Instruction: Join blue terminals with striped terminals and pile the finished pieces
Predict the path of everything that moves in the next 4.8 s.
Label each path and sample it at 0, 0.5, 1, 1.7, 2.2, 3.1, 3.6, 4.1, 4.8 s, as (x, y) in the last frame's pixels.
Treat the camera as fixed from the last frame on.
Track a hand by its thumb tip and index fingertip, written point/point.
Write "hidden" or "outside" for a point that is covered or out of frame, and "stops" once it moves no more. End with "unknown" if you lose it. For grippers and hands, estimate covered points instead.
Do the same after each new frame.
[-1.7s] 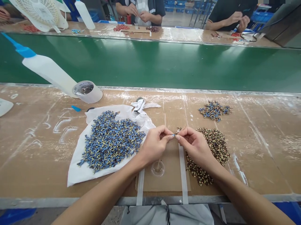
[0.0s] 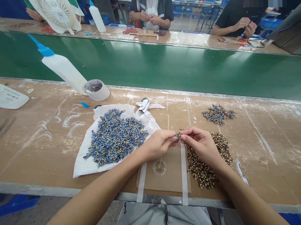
left hand: (176, 139)/(175, 147) (175, 143)/(175, 150) (174, 145)/(173, 150) (176, 140)/(173, 148) (177, 139)/(172, 147) (176, 139)/(172, 148) (177, 140)/(173, 149) (177, 141)/(172, 149) (180, 136)/(174, 143)
right hand: (181, 137)/(180, 136) (180, 140)/(181, 143) (179, 142)/(181, 146) (180, 137)/(181, 139) (180, 138)/(181, 140) (179, 135)/(180, 139) (181, 135)/(181, 141) (179, 135)/(181, 141) (183, 131)/(182, 137)

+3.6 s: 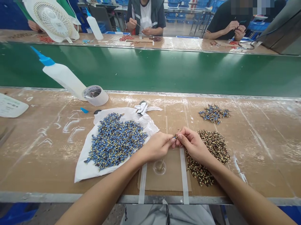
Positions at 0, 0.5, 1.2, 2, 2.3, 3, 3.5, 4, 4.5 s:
left hand: (175, 140)/(172, 149) (175, 141)/(171, 149) (178, 136)/(173, 144) (179, 136)/(173, 148) (178, 136)/(174, 146) (177, 137)/(172, 147) (175, 137)/(169, 145) (175, 134)/(168, 146) (175, 137)/(170, 143)

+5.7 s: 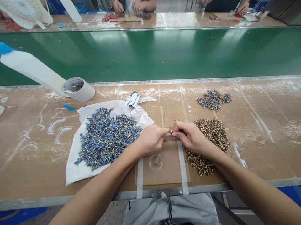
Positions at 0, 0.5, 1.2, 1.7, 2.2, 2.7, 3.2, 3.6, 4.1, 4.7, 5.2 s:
blue terminal: hidden hidden hidden hidden hidden hidden (162, 120) (165, 124) (164, 129) (164, 129) (166, 132)
thin wooden glue pick: (158, 159) (158, 159) (158, 159) (158, 159) (158, 159) (158, 159) (158, 159) (158, 160) (159, 161) (153, 164) (153, 164)
left hand: (166, 137)/(165, 142) (130, 121)/(126, 121) (120, 128)/(120, 128) (115, 119)/(114, 121) (131, 118)/(133, 115) (152, 124)/(153, 126) (158, 123)/(164, 122) (162, 129)/(167, 125) (161, 131)/(165, 132) (165, 131)/(166, 131) (167, 130)/(168, 133)
right hand: (173, 134)/(176, 138) (215, 95)/(214, 95) (197, 105)/(194, 106) (190, 110)/(187, 111) (189, 111)/(186, 112) (188, 114)/(184, 114) (182, 120)/(179, 120) (159, 162)/(158, 160) (160, 159)/(159, 160) (164, 148)/(162, 145) (171, 134)/(168, 133)

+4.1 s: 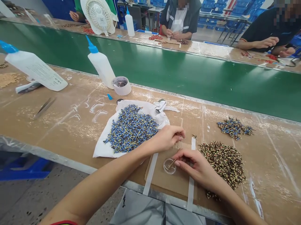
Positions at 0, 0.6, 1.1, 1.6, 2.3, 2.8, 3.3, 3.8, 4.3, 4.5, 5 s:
thin wooden glue pick: (172, 164) (168, 164) (168, 164) (168, 164) (168, 164) (167, 163) (169, 164) (168, 165) (184, 152) (197, 133) (193, 134)
left hand: (180, 138)/(184, 140) (186, 138)/(186, 139) (191, 138)/(188, 141) (189, 145)/(190, 145) (182, 143)/(184, 144) (182, 139)/(181, 142) (183, 139)/(183, 141) (182, 139)/(183, 141) (183, 138)/(183, 142) (187, 139)/(186, 145) (187, 139)/(187, 145)
right hand: (176, 162)/(174, 163) (182, 153)/(181, 150) (191, 143)/(189, 141) (190, 144)/(188, 144) (194, 143)/(192, 144) (171, 162)/(169, 160) (171, 162)/(172, 164) (168, 163)/(167, 165) (186, 147)/(185, 150) (205, 132)/(201, 132) (201, 133)/(198, 133)

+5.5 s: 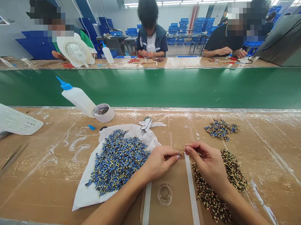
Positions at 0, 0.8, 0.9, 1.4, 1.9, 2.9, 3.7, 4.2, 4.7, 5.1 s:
blue terminal: (180, 154) (178, 156) (178, 156) (178, 157) (178, 158) (179, 159) (176, 150) (176, 149) (176, 149) (178, 151)
thin wooden glue pick: (182, 152) (182, 154) (181, 154) (182, 155) (181, 156) (181, 157) (167, 192) stops
left hand: (180, 157)/(181, 163) (179, 159)/(183, 159) (179, 159)/(184, 159) (180, 159)/(183, 157) (180, 161)/(180, 162) (180, 162)/(181, 163) (177, 153)/(177, 152) (177, 152)/(178, 150) (176, 152)/(180, 150) (177, 153)/(181, 153)
right hand: (187, 150)/(185, 150) (188, 153)/(185, 153) (187, 154)/(185, 153) (187, 154)/(185, 155) (186, 158)/(183, 158) (187, 157)/(185, 157) (175, 180)/(170, 176) (187, 150)/(188, 149) (188, 149)/(186, 149) (182, 151)/(182, 150)

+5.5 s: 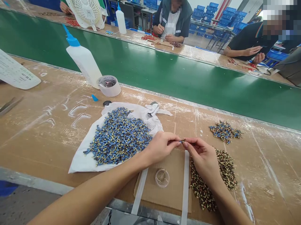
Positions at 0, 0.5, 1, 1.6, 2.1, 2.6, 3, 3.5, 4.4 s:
blue terminal: (182, 141) (180, 143) (179, 147) (182, 144) (180, 141) (179, 144) (179, 145) hidden hidden
brown and yellow striped terminal: (183, 141) (182, 142) (181, 146) (184, 143) (183, 140) (181, 143) (181, 144) hidden hidden
left hand: (180, 143)/(183, 144) (178, 142)/(176, 146) (176, 146)/(176, 150) (180, 144)/(180, 147) (177, 142)/(175, 150) (173, 146)/(175, 152) (172, 148)/(174, 152) (149, 120)/(144, 121) (147, 119)/(147, 117)
right hand: (185, 144)/(183, 142) (184, 146)/(183, 146) (181, 148)/(182, 151) (184, 145)/(185, 146) (184, 143)/(182, 143) (181, 146)/(183, 151) (182, 146)/(184, 151) (223, 126)/(220, 128) (228, 125)/(224, 123)

